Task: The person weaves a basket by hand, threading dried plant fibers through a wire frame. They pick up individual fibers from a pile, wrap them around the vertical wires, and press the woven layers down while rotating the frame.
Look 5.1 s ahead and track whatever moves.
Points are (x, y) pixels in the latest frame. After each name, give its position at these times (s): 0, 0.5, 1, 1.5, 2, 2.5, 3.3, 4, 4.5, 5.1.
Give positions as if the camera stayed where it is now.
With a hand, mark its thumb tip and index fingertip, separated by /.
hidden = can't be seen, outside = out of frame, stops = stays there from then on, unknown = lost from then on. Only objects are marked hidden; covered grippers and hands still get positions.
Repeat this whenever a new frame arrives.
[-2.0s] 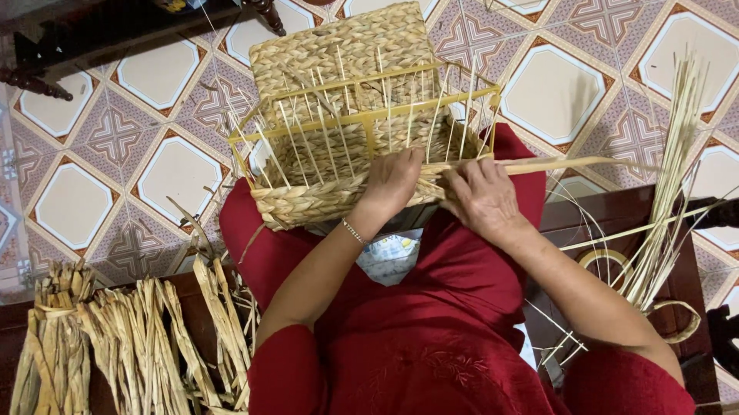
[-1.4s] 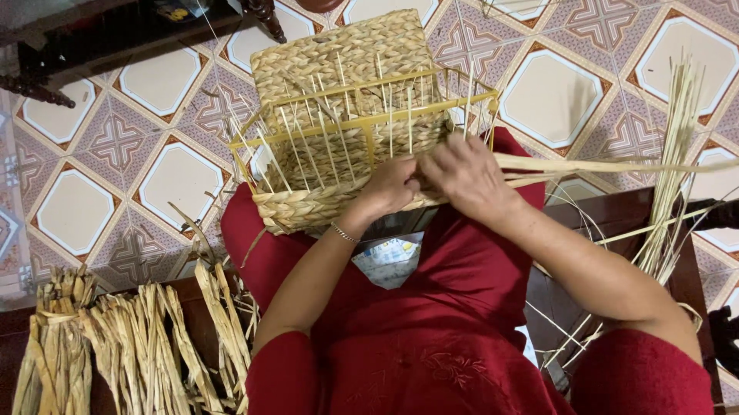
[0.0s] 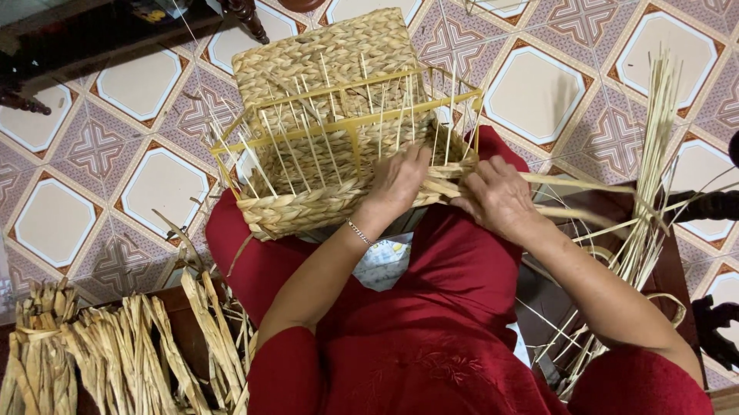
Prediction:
dried fiber weaving strands: (537, 184) (550, 133) (525, 144) (469, 188) (558, 198) (548, 149) (498, 208) (565, 201) (573, 145) (549, 154)
left hand: (413, 154)/(424, 145) (438, 197)/(427, 183) (436, 177)/(431, 171) (433, 160)/(425, 152) (437, 165)/(443, 158) (466, 196)/(447, 183) (433, 163)/(431, 165) (448, 166)/(459, 155) (480, 192)/(462, 176) (456, 175)/(452, 176)
right hand: (455, 202)/(468, 179) (462, 173)/(458, 153) (451, 175)/(467, 153) (461, 175)/(474, 167) (477, 196)/(483, 189) (484, 157)/(487, 149) (462, 178)/(479, 177) (482, 201)/(490, 184) (491, 166)/(494, 161) (460, 165)/(481, 154)

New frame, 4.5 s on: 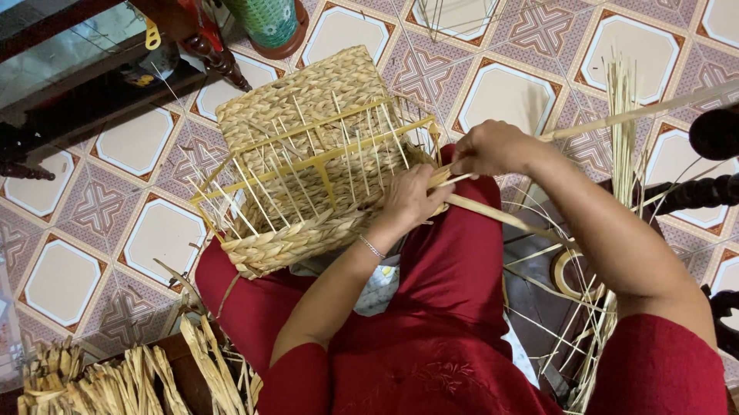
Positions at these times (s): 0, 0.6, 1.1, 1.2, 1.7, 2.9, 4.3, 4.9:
partly woven basket with yellow wire frame: (320, 187) (319, 185) (317, 179) (318, 175) (323, 176) (315, 183) (346, 170) (349, 168)
dried fiber weaving strands: (531, 141) (510, 152) (526, 179) (529, 173) (480, 163) (460, 189) (368, 263) (334, 287)
left hand: (452, 195)/(434, 181) (426, 182)/(422, 183) (423, 163)/(411, 130) (422, 159)/(416, 135) (431, 167)/(442, 149) (433, 167)/(429, 180) (266, 216)/(267, 208) (279, 202)/(281, 213)
right hand: (458, 169)/(461, 164) (429, 171)/(447, 158) (443, 191)/(455, 160) (456, 208)/(456, 176) (464, 133)/(469, 129) (436, 147)/(439, 135) (444, 203)/(453, 200) (328, 287)/(306, 227)

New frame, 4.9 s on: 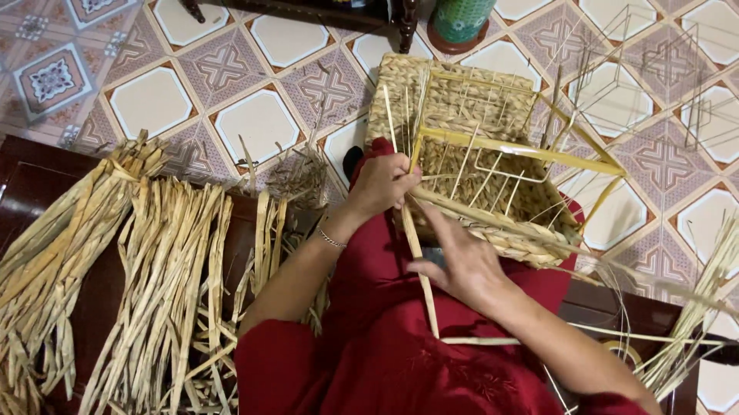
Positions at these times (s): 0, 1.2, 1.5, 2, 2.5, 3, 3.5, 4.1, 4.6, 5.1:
dried fiber weaving strands: (425, 271) (490, 226) (506, 234) (483, 210) (488, 229) (489, 234) (502, 248) (489, 217) (486, 205) (484, 229)
left hand: (419, 174)/(411, 183) (417, 201)/(418, 154) (422, 200)/(432, 164) (434, 220)/(421, 210) (432, 202)/(428, 194) (434, 181)/(438, 176) (442, 190)/(439, 190) (438, 207)/(460, 199) (447, 224)/(437, 219) (440, 209)/(432, 204)
right hand: (418, 268)/(430, 207) (465, 210)/(466, 211) (485, 206)/(484, 208) (502, 185)/(487, 180) (462, 202)/(481, 197) (479, 234)/(488, 229) (482, 258)/(483, 249) (496, 180)/(511, 194) (492, 180)/(505, 184) (464, 201)/(492, 201)

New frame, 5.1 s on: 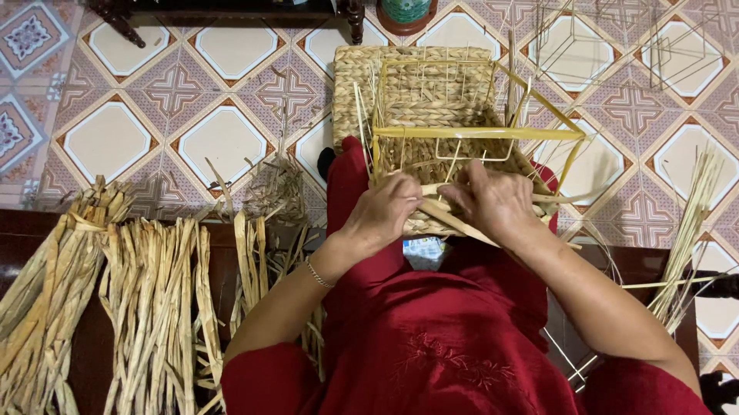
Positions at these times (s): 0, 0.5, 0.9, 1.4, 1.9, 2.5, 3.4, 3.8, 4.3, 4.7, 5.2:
partly woven basket with yellow wire frame: (465, 153) (464, 153) (462, 156) (460, 157) (463, 157) (451, 157) (441, 157) (449, 153) (442, 148) (457, 150) (445, 150)
dried fiber weaving strands: (468, 213) (490, 227) (491, 212) (479, 200) (468, 224) (506, 211) (443, 180) (464, 184) (471, 184) (468, 187) (491, 216)
long dried fiber strand: hidden hidden hidden hidden hidden hidden hidden hidden (259, 268) (245, 274) (249, 275)
left hand: (421, 200)/(412, 197) (426, 176)/(415, 154) (432, 193)/(440, 185) (440, 205)/(437, 194) (428, 205)/(426, 205) (422, 188)/(424, 162) (428, 201)/(433, 191) (446, 194)/(440, 198) (344, 207)/(349, 198) (262, 270)/(238, 259) (255, 275)/(252, 274)
right hand: (444, 189)/(471, 184) (469, 204)/(468, 207) (489, 215)/(485, 205) (487, 187)/(485, 190) (457, 195)/(478, 194) (479, 188)/(478, 184) (453, 192)/(446, 170) (482, 190)/(482, 178) (498, 183)/(491, 186) (477, 201)/(476, 182) (559, 199)/(540, 206)

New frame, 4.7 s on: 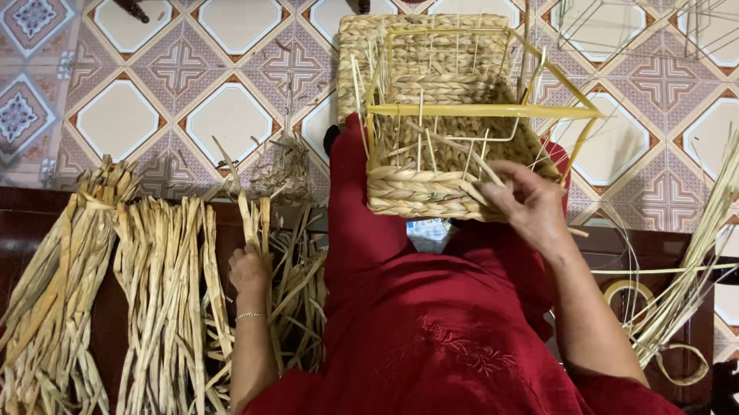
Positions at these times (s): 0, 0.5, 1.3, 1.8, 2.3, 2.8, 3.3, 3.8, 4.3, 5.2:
partly woven basket with yellow wire frame: (468, 133) (455, 133) (455, 133) (457, 134) (455, 137) (454, 138) (458, 136) (455, 136) (449, 134) (447, 135)
dried fiber weaving strands: (479, 173) (503, 204) (534, 192) (520, 202) (507, 194) (506, 197) (512, 204) (517, 198) (516, 199) (499, 205)
long dried fiber strand: (256, 259) (258, 262) (502, 207) (600, 248) (611, 238) (601, 244) (595, 242) (581, 236) (584, 238) (573, 243)
left hand: (273, 255)/(249, 244) (264, 262)/(262, 261) (454, 226)/(456, 215) (447, 177)/(449, 169) (445, 175)/(446, 172) (444, 180)/(446, 185) (440, 183)/(448, 179) (459, 178)/(444, 191) (461, 174)/(470, 169) (461, 189)/(458, 196)
right hand: (489, 188)/(488, 167) (579, 186)/(557, 193) (535, 231)/(535, 219) (693, 183)/(663, 194) (506, 180)/(507, 171) (476, 173)/(488, 173) (490, 186)/(495, 189) (487, 214)/(495, 192) (502, 209)/(509, 197) (493, 186)/(522, 184)

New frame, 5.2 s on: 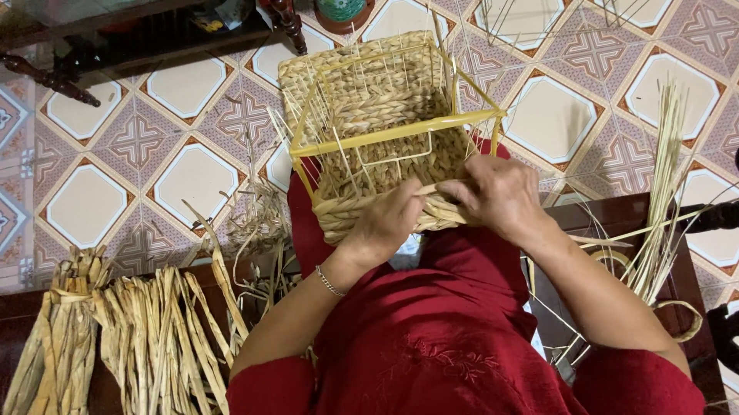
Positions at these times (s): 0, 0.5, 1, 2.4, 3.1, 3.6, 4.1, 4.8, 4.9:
partly woven basket with yellow wire frame: (395, 148) (397, 150) (394, 157) (395, 154) (390, 154) (393, 153) (386, 155) (379, 148) (381, 146)
dried fiber weaving strands: (456, 205) (456, 210) (481, 207) (468, 209) (472, 209) (485, 198) (483, 201) (464, 197) (462, 196)
long dried fiber strand: (514, 231) (517, 239) (545, 255) (553, 196) (530, 227) (536, 246) (540, 240) (506, 242) (503, 243)
left hand: (416, 196)/(414, 203) (424, 181)/(428, 160) (428, 180)/(433, 168) (437, 207)/(429, 205) (436, 182)/(442, 169) (450, 220)/(464, 184) (451, 200)/(447, 195) (448, 168)/(442, 171) (452, 172)/(445, 170)
right hand: (442, 188)/(468, 182) (461, 203)/(472, 201) (457, 232)/(459, 224) (452, 191)/(466, 155) (471, 234)/(484, 200) (484, 198)/(479, 186) (469, 196)/(492, 182) (470, 186)/(486, 194) (469, 189)/(483, 195)

